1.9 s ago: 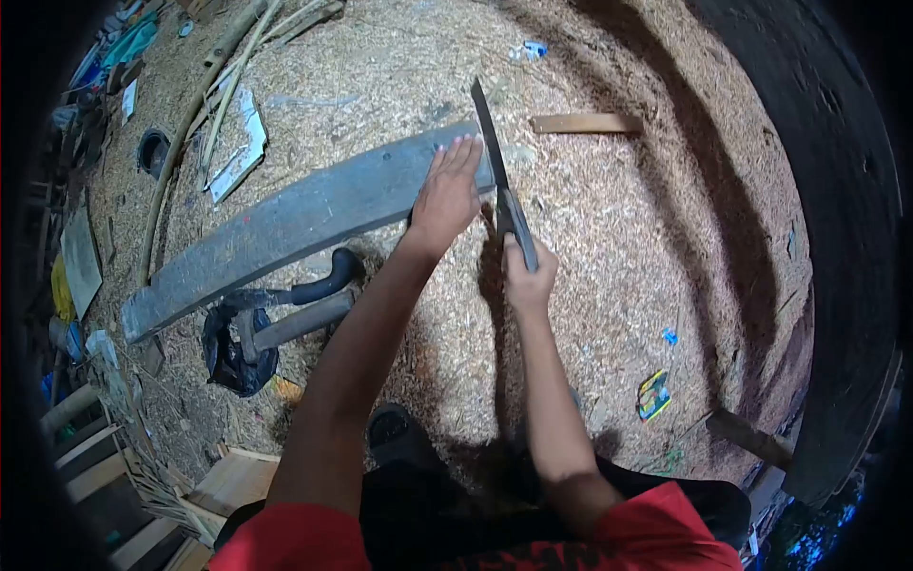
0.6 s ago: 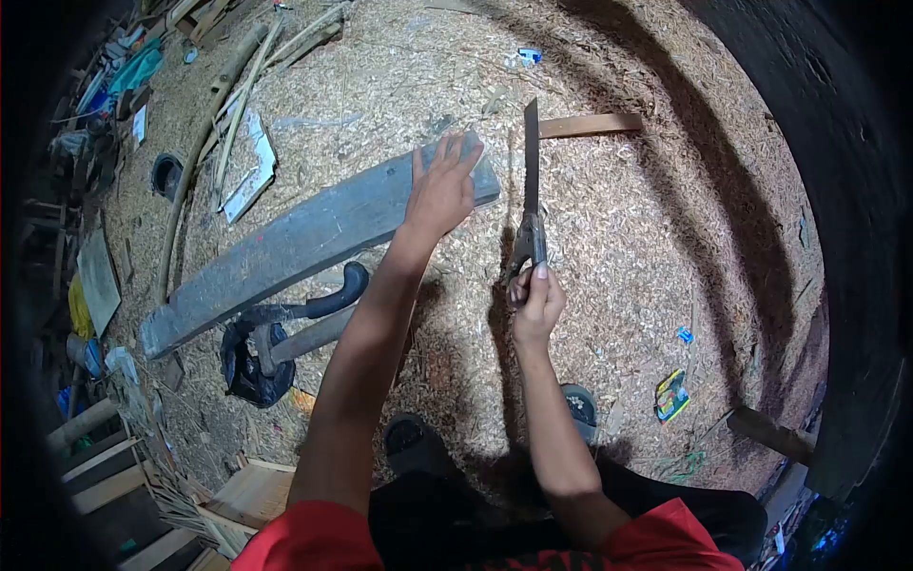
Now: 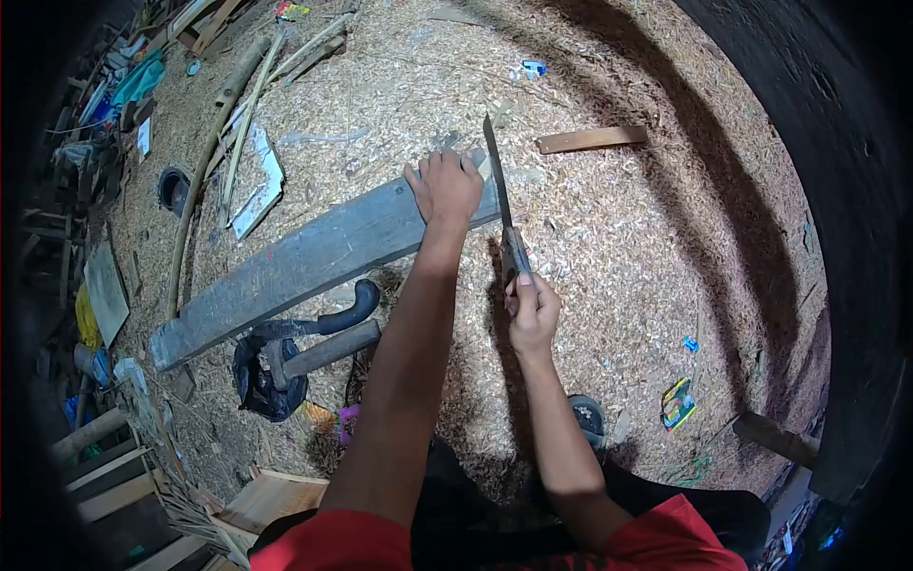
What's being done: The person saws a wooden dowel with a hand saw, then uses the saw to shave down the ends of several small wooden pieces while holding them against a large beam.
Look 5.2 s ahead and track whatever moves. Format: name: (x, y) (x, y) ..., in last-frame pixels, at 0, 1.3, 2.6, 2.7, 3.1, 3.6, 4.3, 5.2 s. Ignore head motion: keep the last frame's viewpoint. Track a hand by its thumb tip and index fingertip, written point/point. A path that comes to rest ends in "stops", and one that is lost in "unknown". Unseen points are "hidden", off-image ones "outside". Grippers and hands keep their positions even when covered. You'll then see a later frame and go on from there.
hand saw: (506, 221) (505, 218) (517, 211) (513, 203) (521, 132) (465, 32) hidden hidden
short pale wooden strip: (471, 191) (471, 198) (470, 214) (470, 209) (467, 198) (581, 168) hidden hidden
left hand: (467, 156)/(449, 156) (474, 169)/(451, 159) (465, 180)/(446, 171) (468, 178)/(448, 171) (479, 182)/(458, 166) (487, 171)/(482, 154) unknown
right hand: (523, 275)/(509, 295) (514, 263)/(510, 285) (531, 264)/(527, 287) (531, 255)/(527, 280) (536, 183)/(529, 210) (486, 106)/(498, 122) unknown

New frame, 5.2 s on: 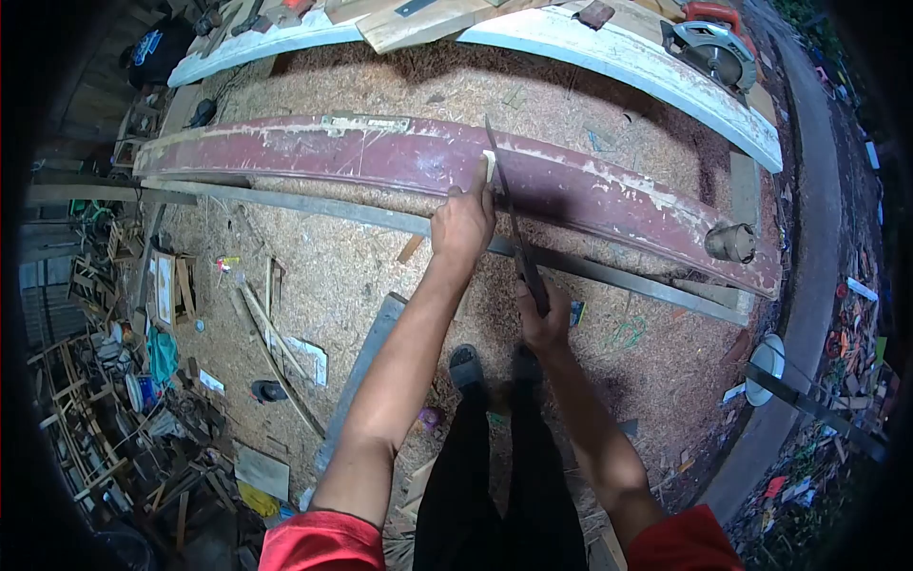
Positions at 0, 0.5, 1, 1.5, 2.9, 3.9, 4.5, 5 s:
hand saw: (515, 231) (530, 235) (529, 238) (526, 231) (517, 189) (512, 169) (512, 166) (524, 186)
short pale wooden strip: (476, 197) (477, 209) (479, 207) (474, 202) (473, 187) (465, 179) stops
left hand: (486, 191)/(480, 162) (487, 208)/(478, 169) (488, 209)/(476, 170) (482, 175)/(467, 144) (469, 147)/(441, 125) (455, 142)/(417, 125) unknown
right hand: (519, 289)/(524, 299) (539, 287)/(541, 295) (544, 290)/(545, 297) (541, 282)/(541, 292) (537, 234)/(539, 259) (537, 224)/(536, 245) (533, 211)/(536, 236) (548, 234)/(546, 254)

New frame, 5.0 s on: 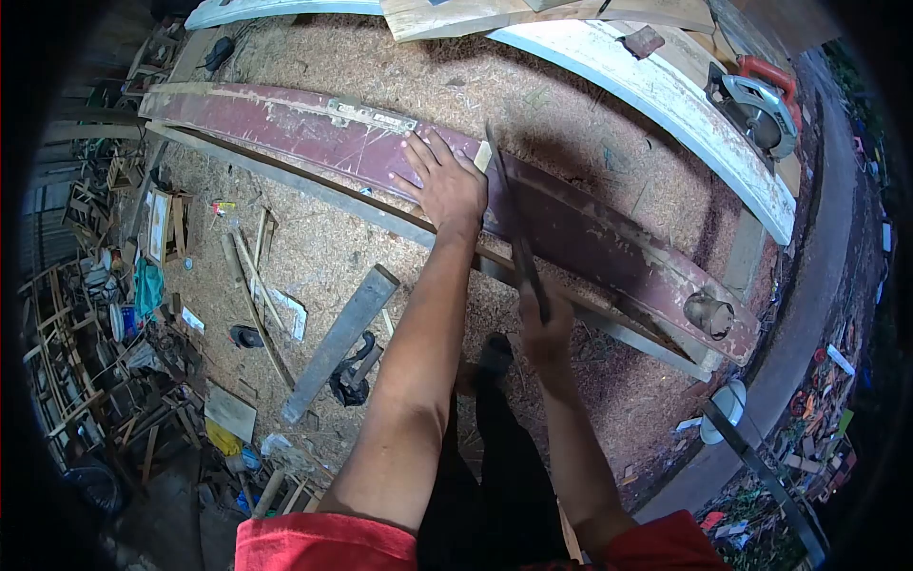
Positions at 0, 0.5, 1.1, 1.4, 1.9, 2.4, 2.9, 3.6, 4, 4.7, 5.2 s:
hand saw: (515, 228) (512, 218) (508, 209) (513, 208) (507, 212) (512, 199) (546, 267) (581, 315) (603, 325) (567, 314) (585, 325)
short pale wooden strip: (464, 197) (463, 195) (465, 199) (465, 197) (466, 193) (465, 184) (478, 224) (543, 259) (539, 263) (524, 275) (502, 316)
right hand: (526, 285)/(522, 298) (522, 278)/(521, 287) (508, 261)/(508, 286) (522, 262)/(519, 287) (515, 275)/(509, 289) (526, 252)/(522, 276) (540, 329)/(528, 343) (576, 362)/(559, 376) (588, 374)/(570, 380) (560, 364)/(551, 375) (559, 377)/(555, 383)

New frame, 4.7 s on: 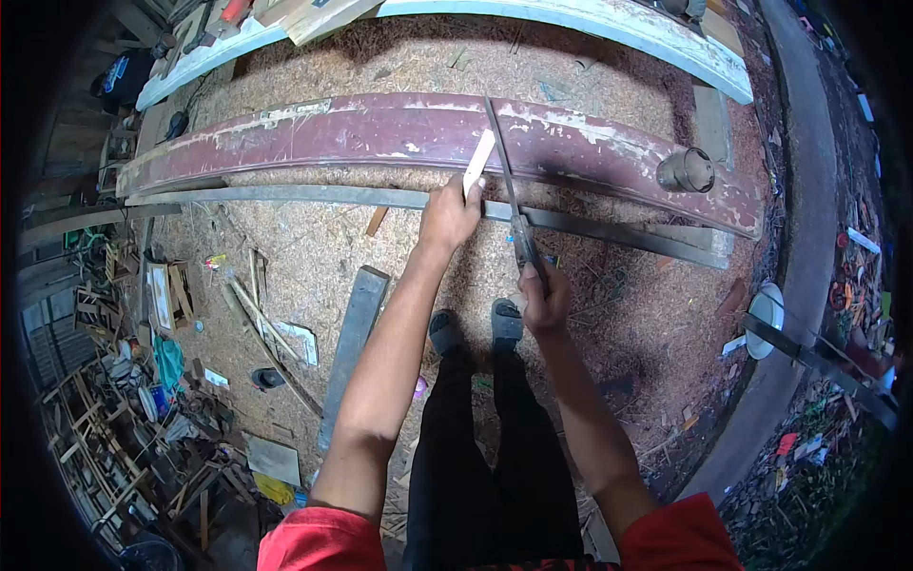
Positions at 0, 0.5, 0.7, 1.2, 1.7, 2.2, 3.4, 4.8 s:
hand saw: (515, 211) (529, 206) (481, 122) (153, 311) (326, 317) (371, 294) (376, 297) (383, 299)
short pale wooden strip: (462, 193) (423, 231) (260, 387) (182, 498) (327, 379) (366, 327) hidden (359, 333)
left hand: (479, 183)/(464, 189) (443, 193)/(454, 229) (356, 250)/(379, 312) (254, 402)/(287, 414) (342, 341)/(331, 335) (374, 304)/(363, 298) (360, 293)/(349, 287) (372, 306)/(358, 297)
right hand: (527, 268)/(525, 287) (520, 273)/(524, 286) (452, 220)/(464, 221) (200, 367)/(201, 350) (346, 337)/(356, 338) (390, 302)/(397, 304) (394, 306)/(402, 310) (399, 310)/(407, 315)

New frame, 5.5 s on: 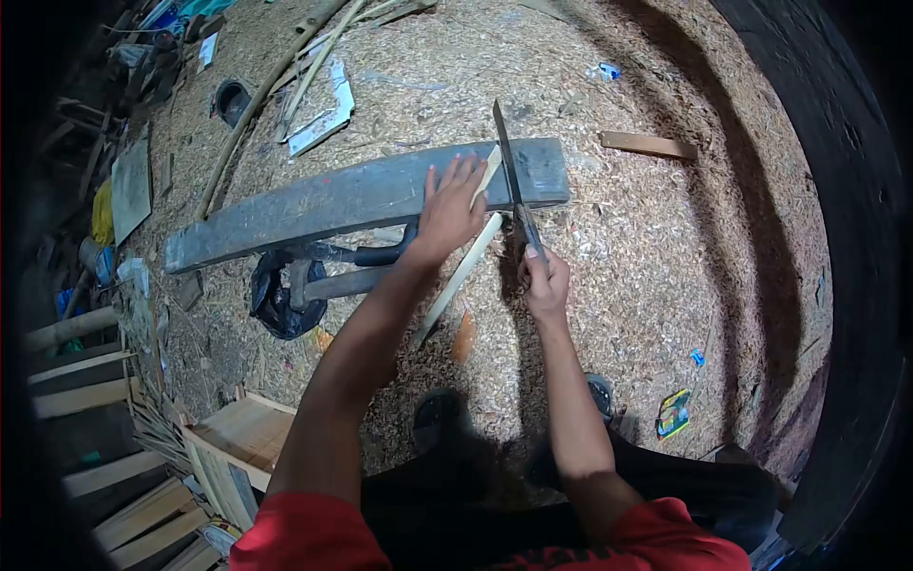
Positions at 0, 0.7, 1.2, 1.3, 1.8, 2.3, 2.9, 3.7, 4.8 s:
hand saw: (516, 200) (537, 198) (546, 195) (544, 192) (558, 199) (539, 206) (545, 210) (559, 200) hidden
short pale wooden strip: (474, 193) (494, 200) (494, 200) (494, 200) (519, 193) (471, 187) (462, 180) (459, 186) hidden
left hand: (489, 196)/(478, 157) (427, 223)/(415, 144) (430, 216)/(414, 146) (448, 190)/(435, 141) (517, 189)/(523, 155) (485, 180)/(505, 155) (473, 178)/(487, 156) (473, 169)/(472, 160) outside
right hand: (531, 247)/(528, 272) (532, 241)/(523, 256) (534, 234)/(525, 248) (533, 233)/(523, 248) (552, 244)/(540, 261) (534, 250)/(522, 267) (548, 247)/(534, 265) (542, 241)/(538, 261) unknown

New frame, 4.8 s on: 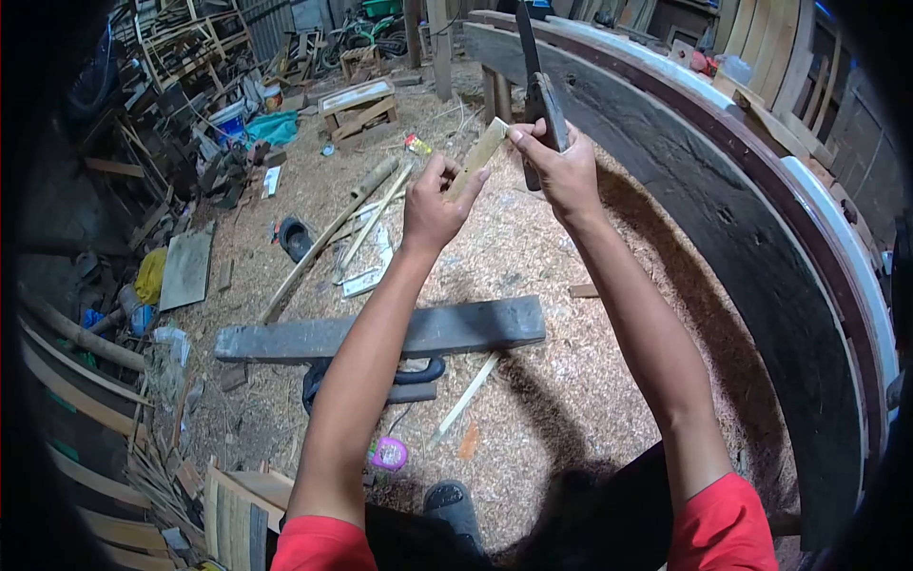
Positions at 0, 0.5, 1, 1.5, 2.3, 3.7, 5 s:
hand saw: (538, 83) (514, 78) (503, 79) (515, 65) hidden hidden hidden
short pale wooden strip: (468, 171) (478, 196) (450, 160) (466, 143) hidden hidden hidden
left hand: (479, 174)/(458, 181) (489, 177)/(491, 184) (465, 166)/(460, 141) (460, 135)/(471, 156) (758, 40)/(752, 49) unknown
right hand: (514, 130)/(530, 133) (494, 138)/(508, 139) (499, 140)/(507, 136) (507, 137)/(518, 132) unknown

